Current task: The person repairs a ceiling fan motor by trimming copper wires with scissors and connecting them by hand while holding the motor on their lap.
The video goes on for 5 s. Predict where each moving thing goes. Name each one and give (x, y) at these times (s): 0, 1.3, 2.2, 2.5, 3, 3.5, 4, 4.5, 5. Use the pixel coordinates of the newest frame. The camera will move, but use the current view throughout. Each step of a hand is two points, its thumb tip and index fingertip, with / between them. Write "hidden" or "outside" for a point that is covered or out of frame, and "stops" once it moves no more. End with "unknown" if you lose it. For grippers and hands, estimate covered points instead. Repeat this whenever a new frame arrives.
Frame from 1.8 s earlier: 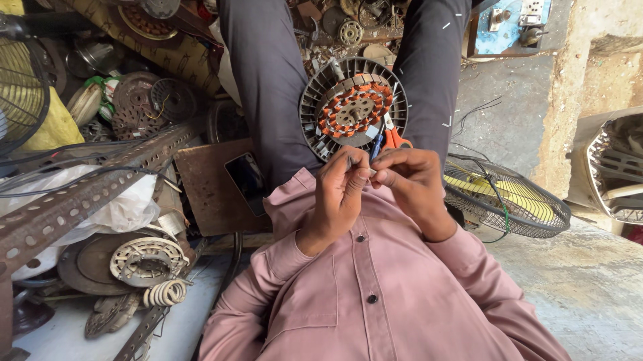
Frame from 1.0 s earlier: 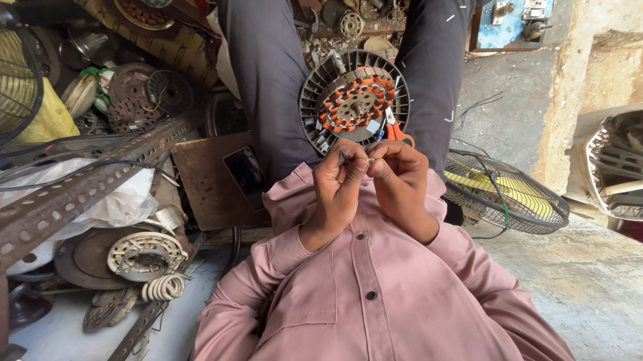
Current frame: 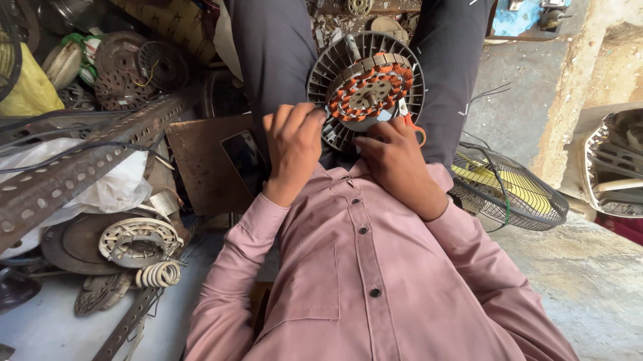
orange-handled scissors: (409, 123) (415, 121) (388, 173) (403, 167) (391, 174) (381, 174) (408, 152) (405, 122) (403, 124)
small white insulation piece: hidden (359, 141) (370, 135) (370, 133) (375, 137) (371, 137) (368, 138) (378, 154) (385, 164)
left hand: (321, 120)/(323, 113) (356, 141)/(354, 134) (366, 141)/(368, 133) (367, 139)/(368, 126) (372, 141)/(370, 139) (365, 138)/(366, 136) (360, 142)/(363, 135) (371, 156)/(348, 147) (378, 165)/(348, 166)
right hand: (367, 157)/(357, 145) (411, 138)/(422, 112) (383, 195)/(384, 165) (394, 189)/(398, 167) (384, 198)/(386, 171) (370, 195)/(375, 169) (398, 158)/(408, 134) (403, 137)/(418, 127) (397, 164)/(389, 158)

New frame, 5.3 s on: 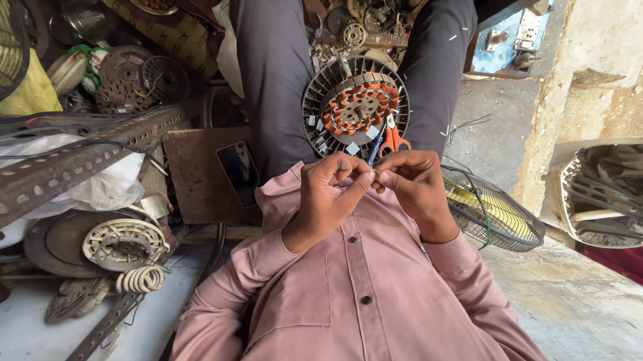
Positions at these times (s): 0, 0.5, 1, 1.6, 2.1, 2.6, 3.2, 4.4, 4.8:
small white insulation piece: (375, 175) (369, 172) (375, 170) (378, 174) (379, 171) (376, 159) (376, 121) (361, 93) (359, 97)
left hand: (370, 170)/(341, 180) (367, 172)/(341, 171) (373, 171)/(368, 166) (371, 172)/(374, 169) (379, 172)/(376, 167) (374, 159)/(375, 155) (346, 108)/(337, 95) (356, 120)/(361, 107) (355, 117)/(358, 105)
right hand: (380, 175)/(377, 173) (373, 174)/(374, 172) (381, 172)/(377, 164) (388, 173)/(382, 165) (384, 173)/(383, 165) (379, 164)/(384, 155) (383, 120)/(385, 113) (367, 96)/(365, 85) (365, 100)/(365, 88)

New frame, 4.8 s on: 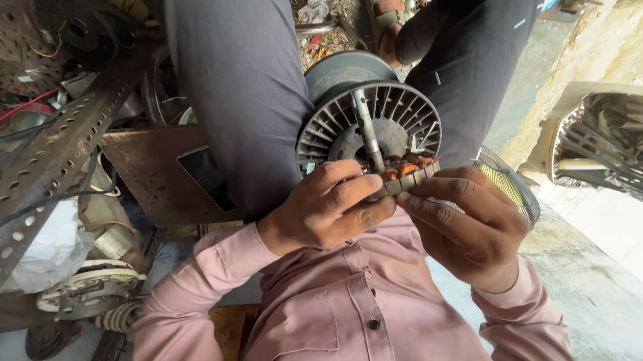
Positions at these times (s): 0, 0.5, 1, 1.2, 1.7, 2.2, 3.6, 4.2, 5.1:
copper-wound fan stator with shaft: (384, 178) (377, 169) (368, 154) (368, 166) (391, 179) (391, 179) (389, 173) (384, 180) (383, 184)
small white insulation piece: (398, 199) (398, 198) (388, 171) hidden hidden hidden hidden hidden hidden
small white insulation piece: hidden hidden hidden hidden hidden hidden (433, 193) (407, 197) (405, 203)
left hand: (385, 210)/(392, 203) (398, 208)/(366, 178) (387, 179)/(347, 185) (359, 198)/(338, 185) (335, 201)/(320, 196) (330, 202)/(325, 200) (410, 194)/(415, 189) (389, 209)/(393, 207) (388, 214)/(395, 206)
right hand: (404, 200)/(409, 192) (412, 203)/(428, 193) (401, 193)/(435, 180) (436, 194)/(449, 169) (407, 222)/(416, 219) (393, 230)/(400, 229) (446, 192)/(452, 190) (417, 201)/(421, 191) (403, 206)/(410, 195)

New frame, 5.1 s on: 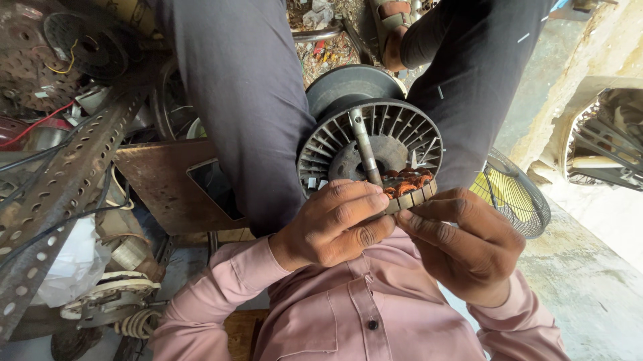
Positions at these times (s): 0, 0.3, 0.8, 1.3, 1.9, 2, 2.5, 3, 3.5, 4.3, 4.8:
copper-wound fan stator with shaft: (383, 197) (381, 198) (373, 188) (370, 183) (386, 197) (386, 197) (386, 197) (386, 197) (390, 182) stops
small white insulation piece: (403, 218) (402, 220) (393, 219) (389, 201) hidden hidden hidden hidden hidden hidden hidden
small white insulation piece: hidden hidden hidden hidden hidden hidden hidden (414, 267) (427, 197) (417, 199) (413, 204)
left hand: (387, 226)/(393, 220) (393, 233)/(367, 189) (392, 223)/(351, 213) (393, 209)/(355, 207) (319, 225)/(303, 218) (316, 221)/(310, 216) (325, 234)/(321, 227) (409, 270)/(406, 264) (403, 203)/(407, 201) (404, 204)/(408, 199) (395, 207)/(401, 205)
right hand: (401, 219)/(407, 210) (414, 223)/(425, 208) (405, 227)/(426, 215) (405, 221)/(442, 216) (402, 244)/(414, 230) (367, 243)/(367, 229) (344, 232)/(332, 219) (417, 270)/(426, 264) (442, 196)/(440, 194) (428, 202)/(433, 195) (427, 205)/(427, 197)

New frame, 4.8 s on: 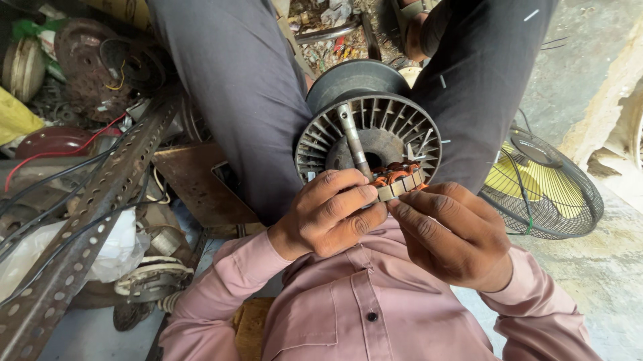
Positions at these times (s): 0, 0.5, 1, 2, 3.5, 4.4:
copper-wound fan stator with shaft: (374, 188) (367, 192) (367, 187) (365, 184) (391, 194) (391, 194)
small white insulation piece: (387, 205) (382, 211) (380, 208) (377, 195) hidden hidden
small white insulation piece: hidden hidden hidden hidden (360, 248) (378, 243)
left hand: (377, 208)/(380, 206) (378, 223)/(328, 174) (377, 214)/(328, 208) (377, 201)/(334, 211) (351, 246)/(347, 239) (379, 257)/(370, 250)
right hand: (405, 206)/(399, 199) (395, 217)/(406, 191) (395, 216)/(427, 201) (393, 212)/(426, 204) (373, 256)/(375, 241) (386, 247)/(384, 248)

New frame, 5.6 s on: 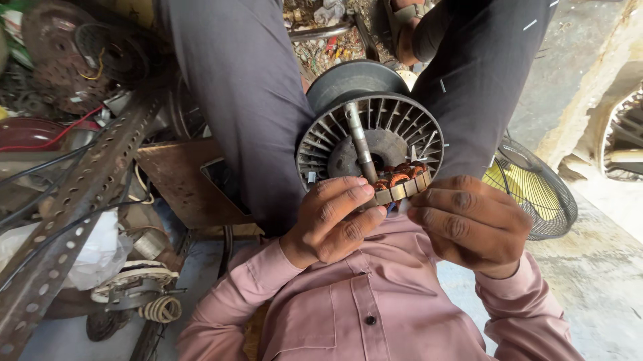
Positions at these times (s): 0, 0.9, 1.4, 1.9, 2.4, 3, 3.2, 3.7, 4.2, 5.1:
copper-wound fan stator with shaft: (380, 189) (374, 189) (373, 188) (365, 172) (375, 193) (387, 181) (387, 181) (387, 181) (387, 186) (384, 189)
small white insulation piece: (404, 207) (394, 209) (389, 210) (383, 190) hidden hidden hidden hidden hidden hidden
small white insulation piece: hidden hidden hidden hidden hidden hidden hidden (394, 268) (437, 230) (383, 213)
left hand: (375, 209)/(382, 210) (376, 212)/(386, 203) (389, 218)/(359, 177) (389, 200)/(344, 198) (311, 237)/(300, 203) (354, 251)/(348, 247) (368, 249)/(365, 238) (388, 266)/(385, 260) (383, 235)/(370, 239) (374, 218)/(374, 211)
right hand: (414, 211)/(415, 202) (398, 209)/(399, 203) (403, 214)/(418, 202) (402, 207)/(426, 190) (393, 212)/(391, 203) (385, 229)/(385, 220) (390, 237)/(395, 231) (398, 271)/(399, 265) (446, 228)/(453, 227) (394, 210)/(388, 211)

